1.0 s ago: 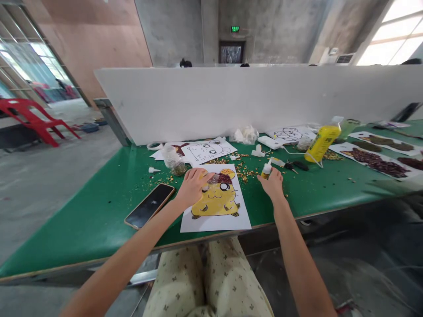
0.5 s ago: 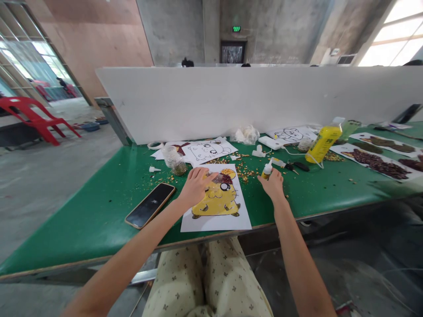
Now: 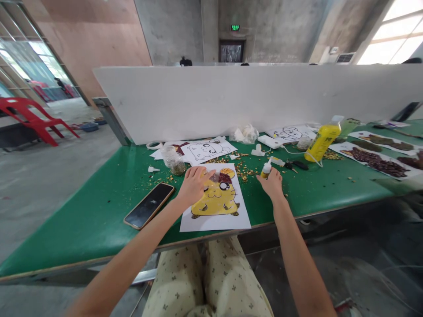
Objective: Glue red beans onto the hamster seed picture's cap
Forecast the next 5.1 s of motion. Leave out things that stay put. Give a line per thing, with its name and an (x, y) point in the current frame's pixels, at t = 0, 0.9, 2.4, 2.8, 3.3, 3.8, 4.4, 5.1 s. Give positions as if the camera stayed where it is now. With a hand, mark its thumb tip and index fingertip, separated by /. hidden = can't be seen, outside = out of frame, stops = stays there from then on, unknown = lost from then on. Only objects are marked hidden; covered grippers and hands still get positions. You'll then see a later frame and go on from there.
left hand: (200, 184)/(215, 172) (199, 184)/(214, 171) (200, 184)/(211, 170) (204, 182)/(197, 163) (198, 179)/(186, 167) (197, 180)/(186, 168) (196, 178)/(184, 166) (194, 176)/(181, 164)
right hand: (258, 176)/(268, 169) (258, 177)/(268, 169) (258, 177)/(268, 170) (257, 174)/(256, 174) (231, 190)/(226, 182) (234, 184)/(235, 177) (212, 180)/(214, 182) (212, 182)/(213, 183)

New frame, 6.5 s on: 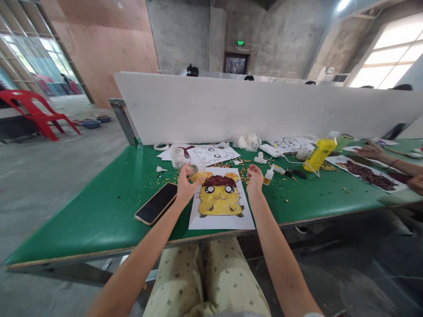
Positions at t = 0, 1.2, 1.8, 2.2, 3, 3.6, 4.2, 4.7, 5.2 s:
hamster seed picture: (221, 197) (215, 199) (231, 194) (233, 183) (229, 174) (235, 168) (243, 159) (228, 150) (224, 141)
clear cup of yellow millet: (192, 173) (192, 174) (192, 174) (195, 177) (200, 177) (205, 176) stops
left hand: (204, 177)/(191, 164) (200, 179)/(189, 167) (199, 179)/(189, 166) (203, 182)/(197, 168) (201, 179)/(197, 172) (210, 185)/(212, 185) (216, 186)/(218, 182) (213, 183)/(215, 179) (216, 180)/(218, 174)
right hand: (249, 165)/(249, 165) (230, 177)/(228, 177) (245, 176)/(243, 176) (247, 162)/(245, 164) (243, 156)/(240, 158) (246, 155)/(245, 157) (253, 143)/(251, 144) (230, 130)/(227, 130) (211, 118)/(213, 119)

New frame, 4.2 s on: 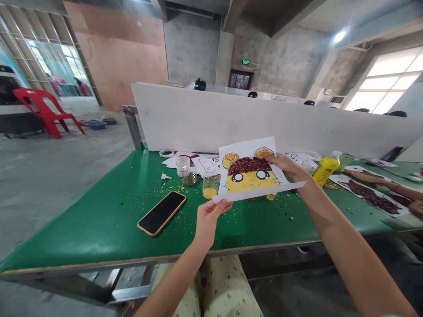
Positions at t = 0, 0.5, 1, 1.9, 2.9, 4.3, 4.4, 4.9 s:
hamster seed picture: (251, 173) (237, 163) (233, 154) (244, 159) (244, 229) stops
left hand: (227, 200)/(228, 195) (222, 196)/(224, 191) (224, 192)/(226, 186) (225, 194)/(228, 192) (205, 249)/(219, 245) stops
right hand: (261, 158)/(259, 159) (240, 144)/(236, 143) (222, 131)/(223, 132) unknown

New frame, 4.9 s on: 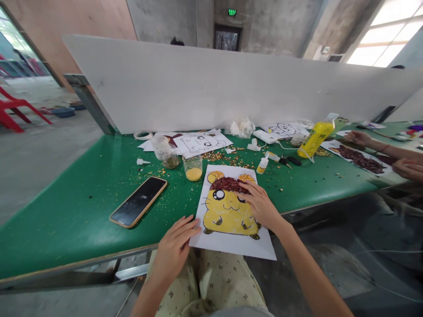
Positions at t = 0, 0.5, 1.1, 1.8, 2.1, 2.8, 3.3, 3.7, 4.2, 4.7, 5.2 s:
right hand: (252, 201)/(234, 194) (249, 201)/(233, 197) (251, 201)/(233, 194) (250, 202)/(233, 194) (250, 202)/(233, 195) (250, 202)/(233, 196) (250, 202)/(232, 198) (250, 203)/(232, 199) (239, 199)/(233, 196) (252, 198)/(238, 193) (239, 207)/(234, 192)

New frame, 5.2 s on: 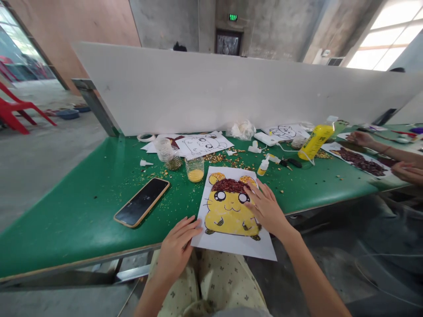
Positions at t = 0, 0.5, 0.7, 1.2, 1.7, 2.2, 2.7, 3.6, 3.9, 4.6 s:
hamster seed picture: (232, 210) (232, 210) (232, 210) (232, 210) (232, 210) (228, 206) (212, 204) stops
left hand: (189, 236)/(204, 230) (188, 237)/(204, 230) (188, 236)/(204, 231) (188, 237)/(204, 230) (189, 236)/(203, 230) (186, 238)/(200, 231) (175, 243)/(185, 229) stops
right hand: (241, 208)/(236, 193) (247, 205)/(240, 193) (247, 202)/(237, 198) (252, 201)/(238, 197) (253, 200)/(240, 195) (252, 195)/(243, 184) (232, 191)/(223, 181) (231, 196)/(218, 192) (231, 195)/(219, 193) (219, 195)/(219, 197)

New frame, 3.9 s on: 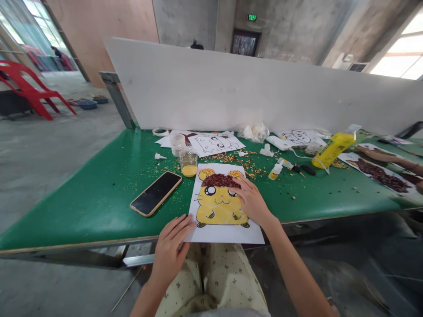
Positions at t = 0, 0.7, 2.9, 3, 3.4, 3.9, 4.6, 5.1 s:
hamster seed picture: (223, 202) (223, 202) (229, 152) (229, 151) (233, 157) (227, 202) stops
left hand: (185, 236)/(196, 223) (186, 235)/(196, 223) (229, 190)/(232, 186) (223, 189)/(226, 185) (204, 193)/(209, 191) (186, 233)/(202, 221) (187, 237)/(201, 222) (184, 238)/(202, 217)
right hand: (242, 195)/(230, 192) (230, 194)/(230, 196) (243, 113)/(243, 114) (244, 114)/(245, 117) (260, 142)/(253, 142) (247, 179)/(248, 166) (232, 207)/(229, 187) (225, 207)/(222, 189)

